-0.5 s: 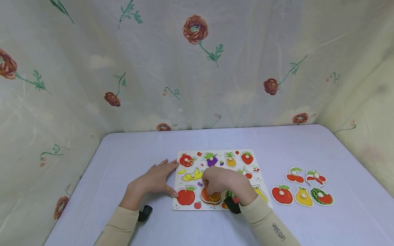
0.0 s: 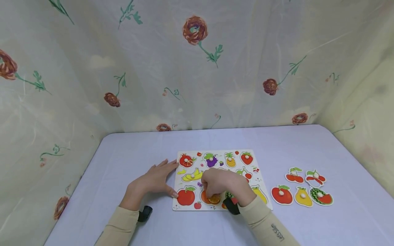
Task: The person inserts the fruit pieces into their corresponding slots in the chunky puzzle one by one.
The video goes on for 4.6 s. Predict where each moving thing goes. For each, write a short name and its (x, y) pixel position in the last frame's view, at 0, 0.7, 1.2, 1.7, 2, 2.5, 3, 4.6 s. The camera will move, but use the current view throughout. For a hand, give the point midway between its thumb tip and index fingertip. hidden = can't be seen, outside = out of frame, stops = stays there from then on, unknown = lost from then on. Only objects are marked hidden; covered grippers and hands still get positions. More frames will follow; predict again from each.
right hand: (216, 189) (217, 187) (229, 176) (241, 168) (252, 163) (272, 158) (286, 160) (293, 170)

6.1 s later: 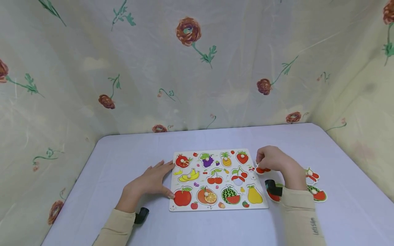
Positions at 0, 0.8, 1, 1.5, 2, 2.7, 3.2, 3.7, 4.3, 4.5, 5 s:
cherry puzzle piece: (263, 168) (250, 170) (248, 171) (241, 174) (235, 176) (229, 176) (221, 177) (216, 178) stops
right hand: (262, 163) (250, 164) (248, 165) (242, 166) (235, 168) (230, 169) (223, 171) (219, 172) stops

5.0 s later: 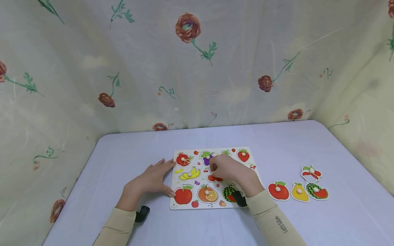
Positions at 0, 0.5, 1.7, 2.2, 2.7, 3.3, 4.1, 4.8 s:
right hand: (218, 171) (221, 168) (247, 154) (256, 152) (263, 149) (271, 148) (287, 149) (297, 155)

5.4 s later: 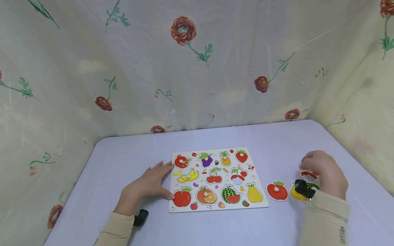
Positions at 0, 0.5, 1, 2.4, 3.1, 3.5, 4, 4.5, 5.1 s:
red and white lychee puzzle piece: (308, 174) (309, 173) hidden (273, 168) (258, 169) (250, 173) (242, 176) (238, 176) (238, 177)

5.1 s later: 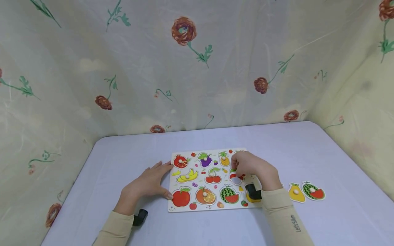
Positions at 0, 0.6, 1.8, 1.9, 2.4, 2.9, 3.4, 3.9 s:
right hand: (241, 169) (241, 169) (266, 166) (268, 167) (275, 178) (278, 183) (276, 185) (272, 181)

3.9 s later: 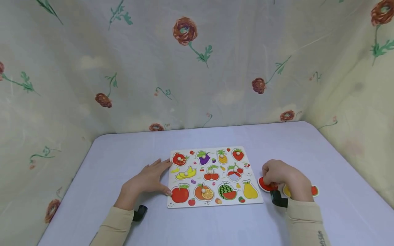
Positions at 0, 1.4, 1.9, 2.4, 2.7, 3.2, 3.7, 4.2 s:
red apple puzzle piece: (268, 183) (226, 175) (218, 177) (209, 181) (204, 182) (198, 186) (188, 189) (181, 192)
right hand: (268, 178) (229, 170) (221, 174) (213, 177) (208, 178) (202, 181) (194, 184) (188, 186)

